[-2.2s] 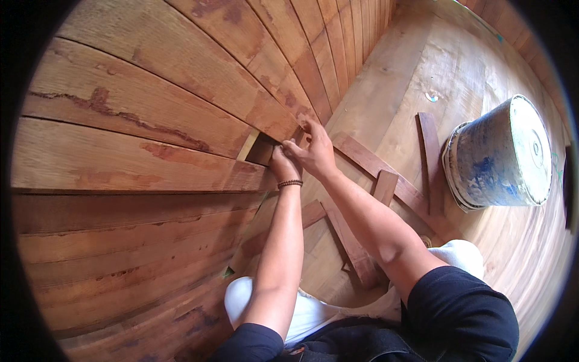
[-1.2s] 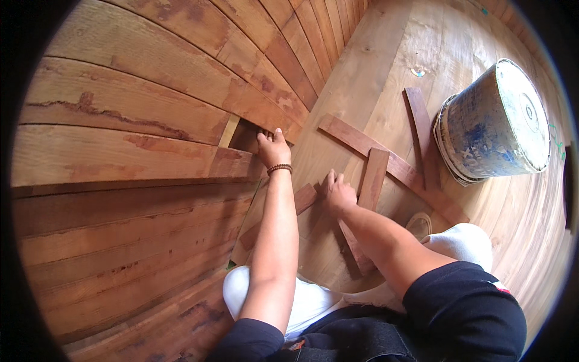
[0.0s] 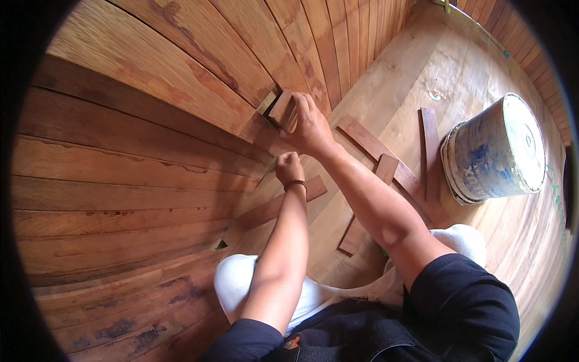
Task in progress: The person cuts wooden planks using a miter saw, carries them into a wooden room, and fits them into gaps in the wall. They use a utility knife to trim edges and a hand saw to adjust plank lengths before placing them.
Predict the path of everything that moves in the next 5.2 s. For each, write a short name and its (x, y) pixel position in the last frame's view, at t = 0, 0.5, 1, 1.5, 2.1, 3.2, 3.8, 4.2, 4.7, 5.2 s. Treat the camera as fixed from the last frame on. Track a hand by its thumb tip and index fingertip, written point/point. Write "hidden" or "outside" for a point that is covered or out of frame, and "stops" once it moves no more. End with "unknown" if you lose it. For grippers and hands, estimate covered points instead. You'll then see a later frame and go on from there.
short orange-brown wooden plank: (291, 81) (291, 81) (291, 81) (305, 93) (293, 121) (283, 127) (285, 122) (289, 120) (289, 119) (271, 104)
wooden plank with dark knot streak: (286, 113) (281, 106) (296, 103) (363, 93) (333, 94) (307, 81) (306, 96) (313, 100) (332, 123) (308, 126)
left hand: (292, 151)/(294, 154) (291, 136)/(285, 138) (292, 137)/(288, 139) (305, 104)/(299, 107) (291, 127)/(283, 128) (282, 135)/(276, 140) (282, 129)/(277, 133) (284, 126)/(278, 128) (283, 124)/(278, 131) (279, 127)/(277, 136)
right hand: (284, 129)/(293, 93) (279, 126)/(288, 93) (285, 124)/(300, 93) (331, 97)/(347, 72) (308, 105)/(322, 78) (300, 100)/(304, 77) (296, 109)/(308, 77) (300, 106)/(309, 84) (320, 94)/(310, 97) (285, 99)/(284, 106)

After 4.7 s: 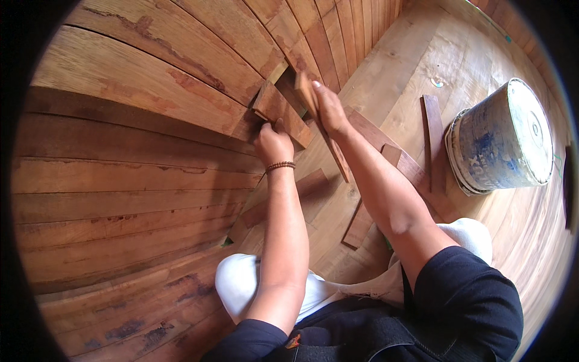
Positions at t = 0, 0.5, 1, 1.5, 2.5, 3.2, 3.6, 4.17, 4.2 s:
short orange-brown wooden plank: (283, 114) (264, 100) (278, 110) (279, 107) (275, 110) (205, 110) (200, 109) (280, 94) (284, 96)
wooden plank with dark knot streak: (318, 118) (292, 123) (305, 125) (305, 123) (358, 109) (374, 174) stops
left hand: (279, 119)/(274, 126) (275, 122)/(274, 131) (278, 119)/(271, 120) (285, 118)/(277, 119) (264, 110)/(251, 115) (186, 124)/(183, 125) (188, 123)/(184, 119) (284, 111)/(278, 114) (286, 112)/(279, 114)
right hand: (314, 86)/(305, 90) (279, 94)/(279, 101) (289, 90)/(284, 98) (293, 93)/(288, 98) (344, 64)/(342, 83) (321, 147)/(321, 133) (311, 155)/(308, 146) (294, 123)/(297, 91) (292, 124)/(298, 94)

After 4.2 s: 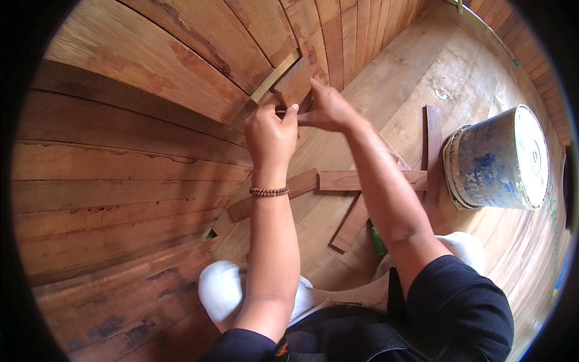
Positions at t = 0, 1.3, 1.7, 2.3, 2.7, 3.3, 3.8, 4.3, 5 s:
short orange-brown wooden plank: (294, 89) (280, 101) (283, 108) (286, 112) (287, 112) (286, 113) (285, 113) (285, 111) (287, 108)
left hand: (291, 106)/(282, 107) (266, 101)/(250, 106) (265, 100)/(251, 104) (265, 100)/(254, 103) (265, 101)/(255, 103) (265, 102)/(255, 104) (264, 102)/(255, 104) (265, 102)/(254, 105) (270, 107)/(258, 108)
right hand: (293, 118)/(304, 88) (278, 126)/(296, 101) (272, 94)/(285, 99) (277, 90)/(287, 97) (276, 90)/(287, 97) (266, 97)/(281, 96) (266, 95)/(276, 90) (324, 89)/(318, 92) (357, 117)/(351, 118)

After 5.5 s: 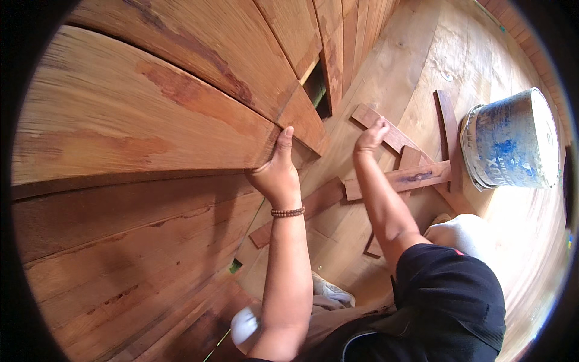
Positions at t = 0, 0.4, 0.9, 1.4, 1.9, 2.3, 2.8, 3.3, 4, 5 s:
short orange-brown wooden plank: (305, 121) (303, 120) (303, 120) (303, 120) (303, 120) (302, 118) (306, 120) (304, 138) (341, 109) (297, 116)
left hand: (288, 126)/(268, 128) (285, 126)/(265, 125) (283, 128)/(264, 123) (284, 133)/(268, 126) (285, 130)/(267, 125) (286, 128)/(267, 123) (288, 126)/(269, 123) (284, 141)/(277, 129) (278, 145)/(277, 136) (286, 135)/(270, 125)
right hand: (366, 112)/(367, 111) (365, 107)/(363, 108) (363, 113)/(357, 119) (372, 114)/(366, 119) (369, 108)/(361, 112) (324, 112)/(318, 125) (332, 121)/(325, 132) (312, 157)/(319, 151) (333, 118)/(326, 105) (305, 130)/(301, 126)

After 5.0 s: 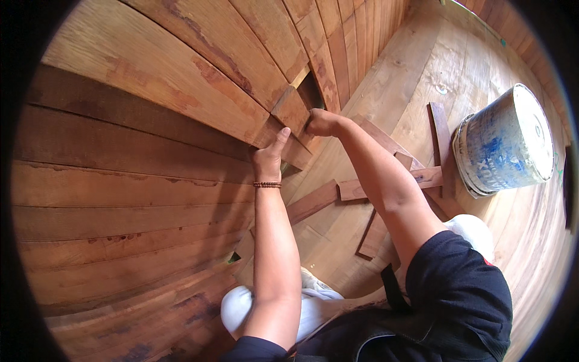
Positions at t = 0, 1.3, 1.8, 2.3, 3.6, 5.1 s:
short orange-brown wooden plank: (297, 118) (315, 82) (310, 85) (317, 97) (312, 83) (312, 83)
wooden plank with dark knot streak: (392, 184) (392, 184) (392, 184) (392, 184) (326, 109) (296, 124)
left hand: (286, 131)/(274, 124) (279, 127)/(275, 120) (279, 126)/(275, 119) (284, 132)/(278, 132) (273, 156)/(270, 150) (286, 121)/(269, 128)
right hand: (305, 132)/(303, 130) (305, 110)/(324, 76) (307, 113)/(324, 87) (327, 134)/(336, 124) (316, 110)/(337, 80) (298, 118)/(305, 94)

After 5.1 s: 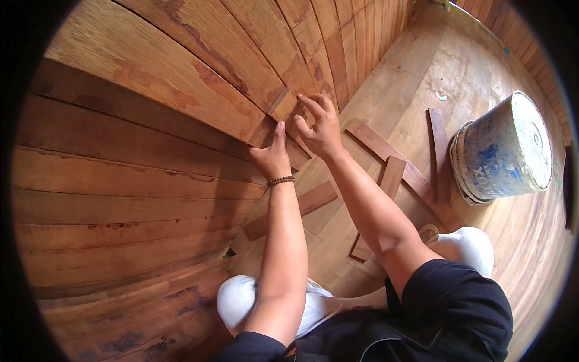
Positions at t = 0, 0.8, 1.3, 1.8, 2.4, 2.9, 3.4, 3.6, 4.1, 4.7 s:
wooden plank with dark knot streak: (291, 122) (281, 104) (276, 106) (282, 105) (292, 106) (299, 110) (309, 121) stops
plain reddish-brown wooden plank: (381, 204) (381, 204) (381, 204) (381, 204) (381, 204) (381, 204) (381, 204) (381, 204) (383, 204) (407, 175)
left hand: (283, 120)/(267, 125) (288, 132)/(268, 128) (292, 130)/(262, 126) (290, 135)/(283, 130) (287, 135)/(283, 127) (287, 150)/(283, 146) (282, 140)/(286, 142) (274, 138)/(281, 141) (265, 151)/(269, 143) (281, 149)/(282, 151)
right hand: (295, 117)/(303, 94) (314, 62)/(334, 53) (304, 67)/(330, 53) (316, 60)/(337, 49) (315, 76)/(337, 67) (305, 104)/(327, 84) (307, 117)/(315, 98) (312, 125)/(321, 106) (368, 211)/(390, 210) (411, 173)/(417, 173)

